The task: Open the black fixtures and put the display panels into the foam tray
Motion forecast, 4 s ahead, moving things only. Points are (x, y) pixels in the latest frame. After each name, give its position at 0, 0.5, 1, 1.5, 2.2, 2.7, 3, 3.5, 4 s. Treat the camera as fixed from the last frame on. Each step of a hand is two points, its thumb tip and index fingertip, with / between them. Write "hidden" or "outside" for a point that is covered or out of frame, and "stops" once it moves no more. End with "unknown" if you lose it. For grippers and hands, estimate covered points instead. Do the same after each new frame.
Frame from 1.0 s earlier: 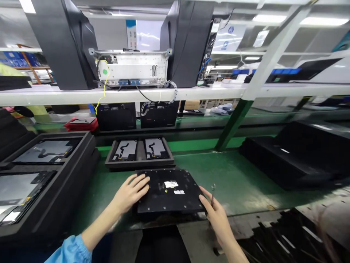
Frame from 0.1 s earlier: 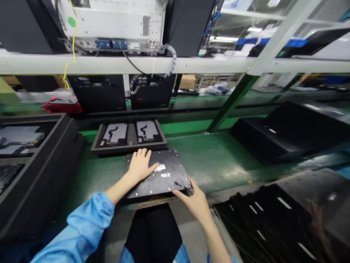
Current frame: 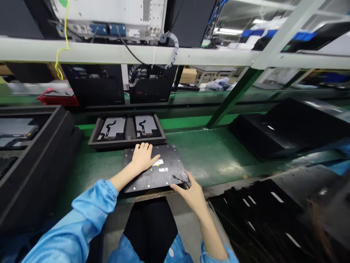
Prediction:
black fixture with two white labels and yellow dots: (155, 169) (152, 167) (152, 167) (153, 167) (153, 167) (153, 167) (153, 167) (147, 164) (146, 165)
small metal wrench: (181, 180) (183, 179) (185, 180) (193, 196) (177, 198) (183, 193) (183, 189) (152, 186) hidden
left hand: (158, 155)/(151, 147) (159, 151)/(153, 146) (161, 151)/(154, 146) (163, 151)/(155, 147) (163, 151)/(155, 146) (162, 152)/(155, 147) (160, 189)/(164, 162) (159, 163)/(162, 160) (159, 164)/(161, 163)
right hand: (172, 184)/(182, 169) (169, 185)/(180, 171) (169, 184)/(180, 171) (186, 195)/(185, 189) (176, 204)/(171, 206) (186, 196)/(184, 202) (198, 198)/(192, 196) (159, 186)/(159, 174) unknown

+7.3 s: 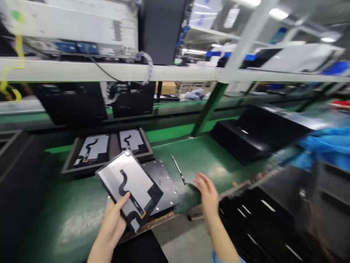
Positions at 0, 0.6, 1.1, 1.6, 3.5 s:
display panel with flex cable: (130, 190) (138, 188) (131, 188) (134, 187) (152, 156)
two-slot black foam tray: (329, 201) (232, 174) (164, 155) (107, 146) (112, 150)
left hand: (129, 194)/(126, 186) (131, 194)/(131, 187) (127, 191)/(128, 184) (126, 196)/(129, 184) (121, 190)/(138, 186)

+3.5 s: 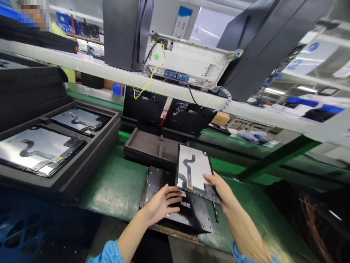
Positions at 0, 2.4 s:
black fixture with two white labels and yellow dots: (178, 202) (172, 196)
display panel with flex cable: (196, 172) (176, 150)
left hand: (167, 184)/(178, 189) (151, 171)/(148, 166)
right hand: (201, 174)/(200, 170) (208, 190)/(194, 186)

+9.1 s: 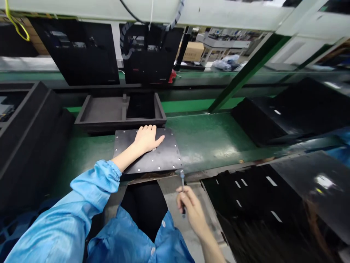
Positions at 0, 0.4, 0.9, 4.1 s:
small metal wrench: (183, 191) (168, 183) (168, 179) (160, 98)
left hand: (162, 136)/(153, 130) (164, 136)/(155, 130) (164, 137)/(155, 131) (150, 175)/(150, 159)
right hand: (181, 192)/(177, 192) (169, 189)/(164, 189) (174, 188)/(169, 186) (164, 104)/(163, 101)

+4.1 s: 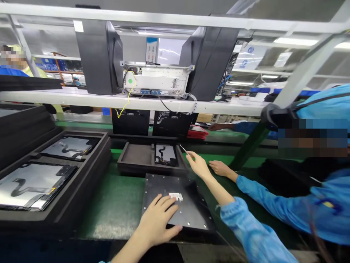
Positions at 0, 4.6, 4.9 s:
small metal wrench: (186, 151) hidden (221, 209)

